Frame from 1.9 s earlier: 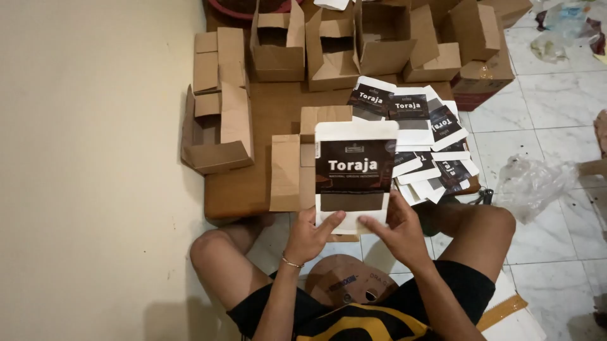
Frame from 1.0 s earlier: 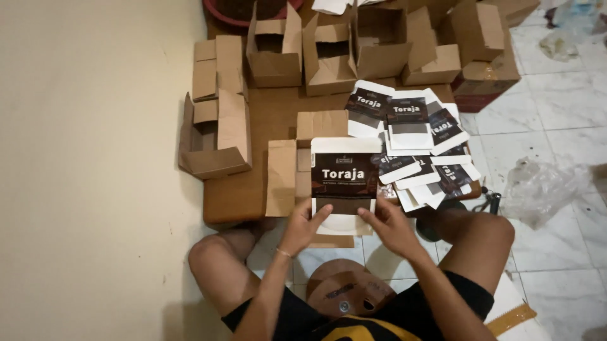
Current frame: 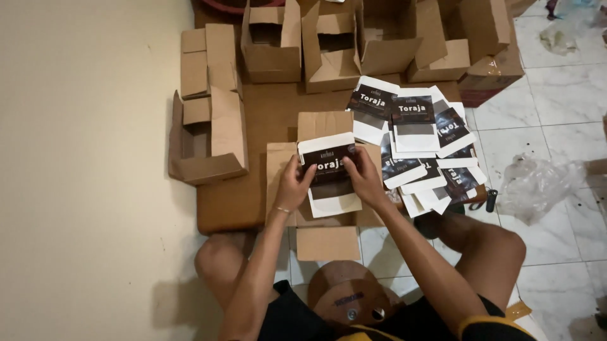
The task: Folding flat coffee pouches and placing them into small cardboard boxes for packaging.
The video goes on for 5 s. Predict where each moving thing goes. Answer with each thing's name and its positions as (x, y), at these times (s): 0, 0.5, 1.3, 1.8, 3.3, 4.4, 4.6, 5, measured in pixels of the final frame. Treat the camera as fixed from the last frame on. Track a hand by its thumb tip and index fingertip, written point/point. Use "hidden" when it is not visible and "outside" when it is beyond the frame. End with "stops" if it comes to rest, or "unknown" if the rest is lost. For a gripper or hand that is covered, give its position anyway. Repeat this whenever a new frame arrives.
black and white Toraja coffee pouch: (331, 176) (326, 182) (328, 186) stops
right hand: (345, 160)/(344, 151) (339, 165)/(347, 141) (352, 154)/(347, 144) (354, 152)/(347, 147) (340, 153)/(346, 149) (334, 156)/(346, 150) (346, 151)/(346, 149) (333, 155)/(345, 148)

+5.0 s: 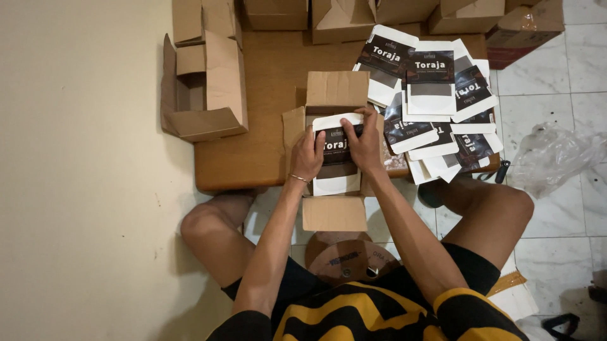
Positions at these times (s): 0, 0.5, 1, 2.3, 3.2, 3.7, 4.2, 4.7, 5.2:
left hand: (323, 133)/(321, 132) (325, 134)/(319, 129) (326, 133)/(318, 127) (331, 137)/(318, 127) (333, 145)/(317, 129) (329, 140)/(318, 125) (327, 138)/(314, 119) (333, 139)/(323, 119) (336, 142)/(326, 124)
right hand: (343, 119)/(356, 112) (334, 121)/(354, 110) (331, 122)/(355, 110) (329, 126)/(341, 110) (331, 131)/(344, 114) (398, 130)/(404, 116) (491, 189)/(488, 185) (492, 187)/(485, 189) (430, 227)/(431, 232)

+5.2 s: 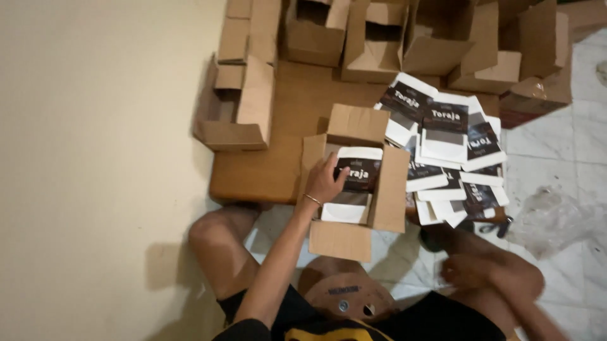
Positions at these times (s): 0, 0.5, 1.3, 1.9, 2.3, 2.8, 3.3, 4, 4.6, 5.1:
black and white Toraja coffee pouch: (353, 185) (344, 175) (343, 178) stops
left hand: (344, 168)/(337, 150) (341, 163)/(331, 150) (339, 162)/(335, 154) (340, 168)/(335, 154) (339, 169)/(336, 156) (340, 166)/(334, 158) (341, 167)/(335, 162) (340, 158)/(336, 166) (337, 162)/(331, 160) (334, 158)/(333, 158)
right hand: (425, 262)/(426, 268) (350, 153)/(369, 130) (343, 148)/(352, 140) (337, 156)/(352, 142) (340, 155)/(352, 143) (341, 153)/(352, 142) (342, 155)/(353, 144) (347, 154)/(356, 148) (350, 156)/(353, 149) (346, 152)/(364, 142)

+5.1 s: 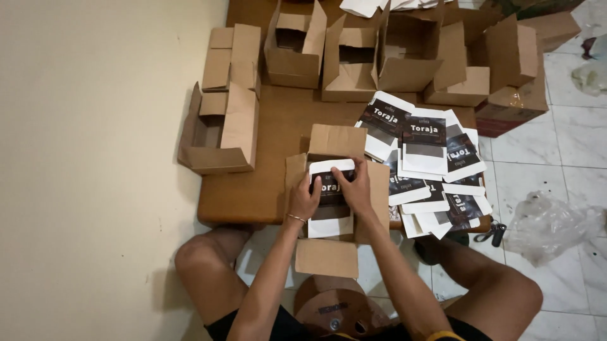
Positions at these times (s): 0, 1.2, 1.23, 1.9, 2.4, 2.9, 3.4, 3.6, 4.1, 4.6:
left hand: (319, 176)/(318, 176) (320, 173)/(318, 176) (320, 173)/(318, 176) (319, 172)/(317, 177) (315, 173)/(314, 170) (311, 173)/(313, 172) (310, 172)/(313, 165) (310, 173)/(314, 169) (311, 172)/(315, 169) (315, 171)/(304, 160)
right hand: (331, 169)/(348, 158) (345, 163)/(345, 155) (347, 163)/(346, 155) (340, 173)/(341, 153) (324, 198)/(332, 166) (323, 196)/(339, 163) (325, 193)/(342, 161) (326, 195)/(343, 162) (327, 194)/(349, 159) (335, 192)/(354, 162)

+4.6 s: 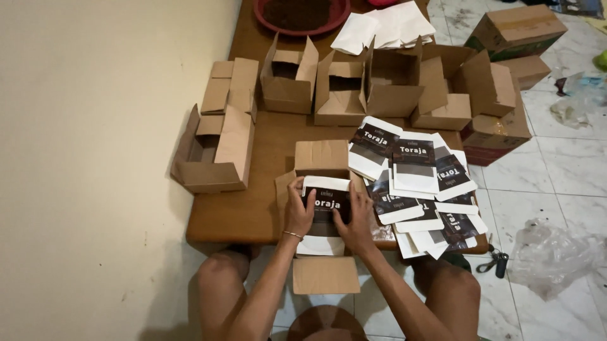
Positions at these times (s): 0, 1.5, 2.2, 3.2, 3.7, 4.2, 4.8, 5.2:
left hand: (314, 190)/(304, 180) (321, 198)/(315, 173) (324, 200)/(328, 180) (322, 204)/(327, 183) (321, 204)/(323, 180) (323, 203)/(326, 181) (331, 211)/(324, 182) (328, 205)/(321, 178)

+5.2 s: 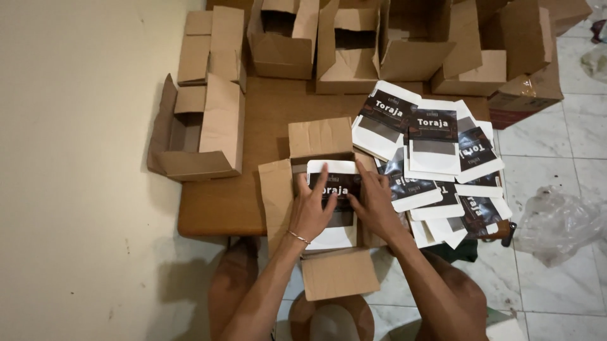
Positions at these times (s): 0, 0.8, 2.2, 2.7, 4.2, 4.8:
left hand: (335, 196)/(327, 163) (344, 190)/(341, 160) (359, 196)/(361, 168) (360, 193)/(364, 165) (362, 208)/(365, 180) (362, 207)/(369, 182)
right hand: (348, 198)/(357, 161) (353, 191)/(357, 171) (376, 165)/(341, 153) (376, 164)/(345, 158) (378, 180)/(338, 182) (382, 177)/(342, 176)

